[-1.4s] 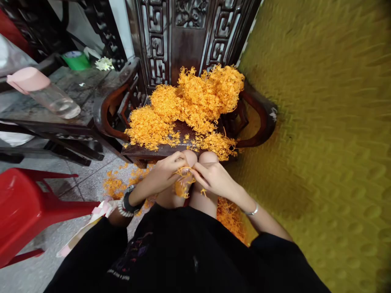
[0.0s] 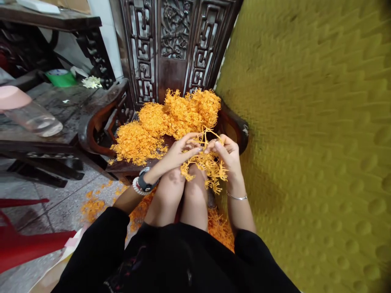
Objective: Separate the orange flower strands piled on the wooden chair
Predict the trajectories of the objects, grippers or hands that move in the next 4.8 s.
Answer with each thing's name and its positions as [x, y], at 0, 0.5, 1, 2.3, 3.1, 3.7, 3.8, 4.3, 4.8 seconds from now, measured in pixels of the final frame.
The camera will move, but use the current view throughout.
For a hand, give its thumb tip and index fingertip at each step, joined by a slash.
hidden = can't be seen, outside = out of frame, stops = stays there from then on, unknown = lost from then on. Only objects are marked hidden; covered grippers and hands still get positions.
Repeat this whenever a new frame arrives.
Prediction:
orange plastic flower strand: [206, 159] [210, 156] [215, 156] [201, 192] [280, 191] [232, 165] [231, 164] [217, 185] [215, 215]
left hand: [200, 146]/[202, 134] [168, 139]/[166, 143] [182, 161]/[182, 147] [178, 178]/[173, 193] [126, 165]/[127, 179] [176, 143]/[177, 137] [192, 150]/[194, 142] [189, 172]/[188, 175] [174, 191]/[160, 205]
right hand: [216, 139]/[219, 149] [218, 134]/[222, 139] [228, 136]/[231, 146] [200, 158]/[211, 162] [308, 146]/[301, 149] [249, 134]/[254, 142] [246, 132]/[251, 143] [228, 151]/[238, 157] [228, 168]/[226, 168]

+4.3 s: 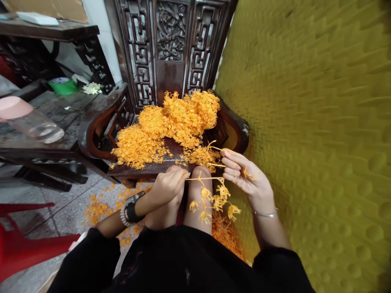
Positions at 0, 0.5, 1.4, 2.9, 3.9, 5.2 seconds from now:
orange plastic flower strand: [215, 189] [211, 220] [221, 222] [240, 182] [219, 165] [207, 152]
left hand: [186, 175]/[186, 179] [171, 196]/[157, 210] [170, 222]/[162, 231] [159, 145]/[158, 145] [196, 169]/[197, 176] [200, 155]/[188, 139]
right hand: [224, 154]/[236, 159] [223, 171]/[222, 172] [237, 177]/[237, 178] [255, 145]/[259, 147] [224, 133]/[238, 139] [217, 125]/[227, 130]

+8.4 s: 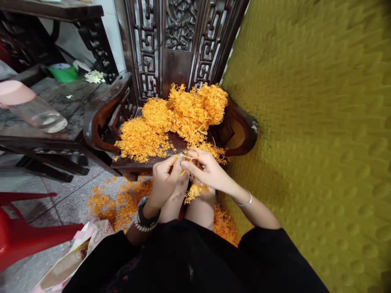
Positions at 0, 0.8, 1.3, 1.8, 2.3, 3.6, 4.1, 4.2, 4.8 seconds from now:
orange plastic flower strand: [194, 179] [202, 163] [204, 160] [202, 181] [262, 178] [208, 169] [191, 175] [188, 180] [201, 188]
left hand: [181, 157]/[178, 171] [164, 123]/[176, 144] [160, 146]/[159, 141] [198, 176]/[195, 181] [159, 148]/[160, 144] [205, 167]/[205, 170] [186, 164]/[175, 173] [187, 163]/[174, 174] [210, 174]/[194, 183]
right hand: [181, 164]/[191, 169] [223, 149]/[211, 170] [215, 139]/[211, 155] [209, 166]/[208, 181] [250, 182]/[256, 199] [212, 160]/[207, 156] [193, 183]/[196, 187] [192, 184]/[203, 193] [203, 188]/[220, 191]

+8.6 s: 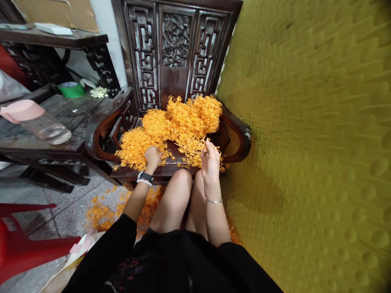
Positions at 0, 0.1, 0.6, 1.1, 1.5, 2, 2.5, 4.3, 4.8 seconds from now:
orange plastic flower strand: [197, 149] [196, 148] [194, 153] [193, 159] [194, 159] [208, 145] [192, 152] hidden hidden
left hand: [164, 151]/[162, 151] [167, 149]/[165, 148] [186, 144]/[193, 157] [190, 161]/[189, 171] [191, 163]/[188, 174] [170, 164]/[171, 170] [182, 153]/[178, 155] [185, 162]/[182, 161] [195, 141]/[192, 152]
right hand: [207, 140]/[206, 146] [205, 140]/[205, 150] [188, 142]/[196, 155] [192, 145]/[200, 155] [194, 144]/[204, 154] [213, 129]/[220, 141] [197, 138]/[199, 151] unknown

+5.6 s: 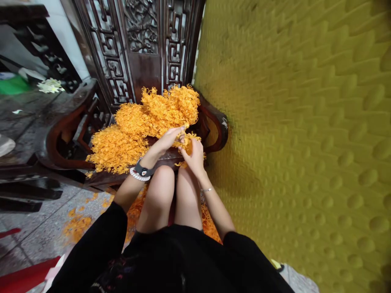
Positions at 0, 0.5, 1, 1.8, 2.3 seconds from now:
tangled orange plastic flower strand: [188, 142] [184, 134] [148, 99] [84, 96] [156, 140]
left hand: [186, 127]/[182, 136] [172, 92]/[174, 110] [118, 31]/[130, 55] [38, 63]/[66, 92] [103, 97]/[143, 111]
right hand: [181, 147]/[188, 136] [188, 151]/[194, 145] [191, 155]/[197, 141] [185, 152]/[185, 148] [172, 139]/[164, 127]

